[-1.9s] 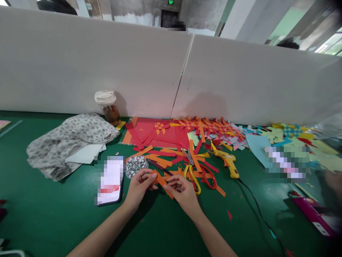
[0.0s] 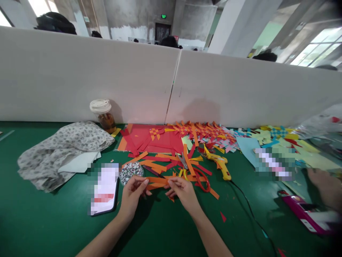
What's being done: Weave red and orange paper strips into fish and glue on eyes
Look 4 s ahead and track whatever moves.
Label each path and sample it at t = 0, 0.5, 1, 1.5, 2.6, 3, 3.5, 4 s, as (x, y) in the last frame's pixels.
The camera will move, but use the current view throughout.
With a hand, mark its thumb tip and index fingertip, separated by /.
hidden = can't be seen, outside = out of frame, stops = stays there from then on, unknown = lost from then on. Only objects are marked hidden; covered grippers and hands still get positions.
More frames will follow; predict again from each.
orange paper strip: (158, 181) (160, 187) (166, 199) (166, 198) (158, 182) (156, 180) (155, 186) (147, 178)
orange paper strip: (189, 163) (189, 164) (173, 167) (170, 163) stops
left hand: (148, 180)/(146, 181) (146, 180)/(143, 181) (155, 189)/(152, 190) (155, 187)/(152, 189) (148, 179)/(145, 179) (146, 178)/(144, 177) (156, 187)/(155, 187) (153, 182)/(145, 186)
right hand: (170, 180)/(168, 183) (192, 172)/(192, 166) (177, 176)/(173, 169) (164, 180)/(158, 177) (163, 188)/(163, 183) (166, 185)/(169, 184) (161, 188)/(163, 188) (194, 187)/(193, 173)

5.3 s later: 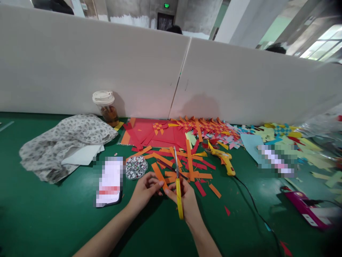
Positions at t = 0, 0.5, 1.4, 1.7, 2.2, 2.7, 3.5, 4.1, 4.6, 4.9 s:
scissors with yellow and red handles: (178, 183) (177, 186) (175, 201) (175, 201) (176, 202) stops
orange paper strip: (160, 177) (158, 179) (160, 187) (160, 187) (160, 188) (160, 188) (160, 189) (161, 189) (161, 188) (164, 187)
left hand: (164, 182)/(159, 179) (161, 178)/(157, 182) (162, 185)/(160, 188) (163, 186)/(160, 189) (163, 187)/(162, 189) (163, 187)/(162, 189) (162, 187)/(162, 188) (163, 189)/(162, 190) (165, 188)/(164, 189) (165, 189)/(165, 184)
right hand: (163, 190)/(172, 184) (170, 195)/(177, 190) (171, 213)/(178, 199) (171, 213)/(177, 199) (172, 213)/(178, 203) (170, 213)/(178, 205) (173, 213)/(179, 205) (170, 213)/(179, 206) stops

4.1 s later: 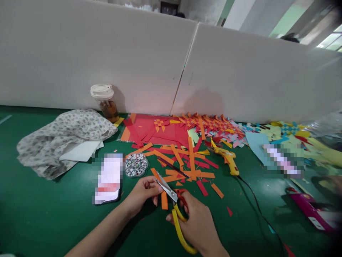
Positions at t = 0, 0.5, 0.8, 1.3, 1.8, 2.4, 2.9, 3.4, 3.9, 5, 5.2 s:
scissors with yellow and red handles: (176, 201) (177, 200) (178, 200) (189, 195) (187, 190) (184, 190) (185, 191) (186, 191) (186, 194) (175, 204) (175, 204)
left hand: (163, 188)/(163, 189) (165, 188)/(165, 189) (166, 189)/(166, 184) (164, 181)/(165, 184) (165, 181)/(166, 187) (164, 180)/(167, 185) (165, 183)/(163, 182) (165, 182)/(159, 183) (159, 176)/(154, 179) (160, 182)/(158, 183) (160, 183)/(158, 184)
right hand: (171, 213)/(180, 206) (174, 210)/(181, 206) (172, 211)/(180, 206) (176, 199)/(186, 204) (169, 200)/(181, 197) (169, 202)/(176, 198) (170, 201)/(176, 199) (171, 201)/(179, 200) (174, 202)/(181, 201) (171, 215)/(177, 204) (170, 215)/(176, 203)

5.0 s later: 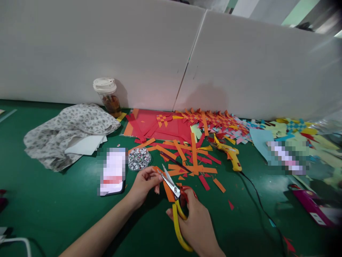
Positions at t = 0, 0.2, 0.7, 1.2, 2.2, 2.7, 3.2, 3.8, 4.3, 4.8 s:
scissors with yellow and red handles: (178, 197) (178, 197) (178, 197) (180, 199) (180, 197) (180, 197) (180, 197) (180, 197) (187, 195) (179, 196)
orange paper strip: (166, 184) (166, 185) (165, 184) (165, 189) (167, 192) (167, 192) (168, 193) (168, 194) (168, 191) (163, 180)
left hand: (163, 176)/(162, 177) (164, 177)/(162, 177) (165, 177)/(162, 178) (166, 181)/(165, 181) (168, 184)/(167, 183) (169, 184)/(168, 184) (169, 185)/(168, 184) (170, 186)/(169, 185) (169, 183)/(164, 184) (161, 172)/(160, 173)
right hand: (174, 207)/(180, 198) (173, 208)/(179, 197) (172, 208)/(179, 198) (177, 208)/(182, 202) (179, 208)/(182, 202) (178, 207)/(183, 202) (175, 205)/(181, 201) (175, 205)/(180, 199) (179, 202)/(185, 201) (174, 207)/(182, 200)

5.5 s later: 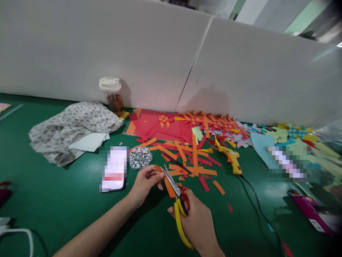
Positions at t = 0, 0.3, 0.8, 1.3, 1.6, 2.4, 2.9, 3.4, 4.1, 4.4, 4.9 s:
scissors with yellow and red handles: (179, 196) (180, 197) (182, 198) (179, 196) (180, 197) (181, 198) (182, 199) (197, 179) (198, 175) stops
orange paper strip: (167, 182) (168, 184) (167, 185) (168, 185) (168, 185) (169, 190) (170, 191) (166, 180) stops
left hand: (165, 174)/(163, 175) (166, 175)/(163, 177) (167, 176)/(164, 178) (168, 178)/(165, 178) (168, 177)/(166, 179) (170, 182)/(168, 181) (171, 183)/(169, 184) (166, 173)/(161, 174) (164, 170)/(160, 171) (163, 169)/(160, 169) (172, 182)/(172, 179)
right hand: (173, 206)/(180, 197) (172, 206)/(180, 200) (176, 206)/(184, 201) (173, 207)/(181, 200) (172, 207)/(183, 203) (178, 207)/(184, 201) (179, 206)/(185, 205) (197, 188)/(204, 183) (171, 189)/(169, 192) (170, 190)/(169, 189) (173, 191)/(173, 188)

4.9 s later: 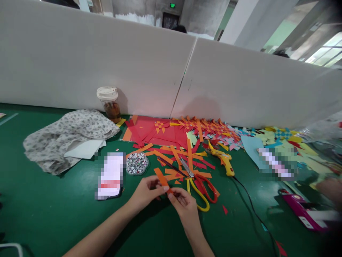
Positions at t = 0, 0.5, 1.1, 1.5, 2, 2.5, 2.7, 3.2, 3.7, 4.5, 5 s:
orange paper strip: (163, 182) (159, 179) (162, 184) (162, 183) (163, 183) (174, 173) stops
orange paper strip: (176, 156) (176, 156) (176, 156) (176, 156) (176, 156) (176, 156) (176, 156) (173, 146) (163, 167) (154, 165) (165, 179)
left hand: (167, 185)/(167, 183) (164, 180)/(162, 186) (158, 172)/(155, 179) (158, 172)/(156, 177) (156, 171)/(156, 173) (156, 171)/(154, 172) (158, 173)/(156, 180) (156, 171)/(154, 181) (162, 177)/(160, 172) (158, 176)/(153, 162) (161, 181)/(162, 166)
right hand: (169, 194)/(169, 191) (174, 190)/(171, 198) (168, 195)/(168, 200) (168, 195)/(170, 201) (169, 194)/(171, 202) (172, 186)/(176, 197) (181, 163)/(183, 169) (174, 142)/(177, 145) (165, 157)/(167, 157) (177, 161)/(178, 162) (185, 145)/(186, 143)

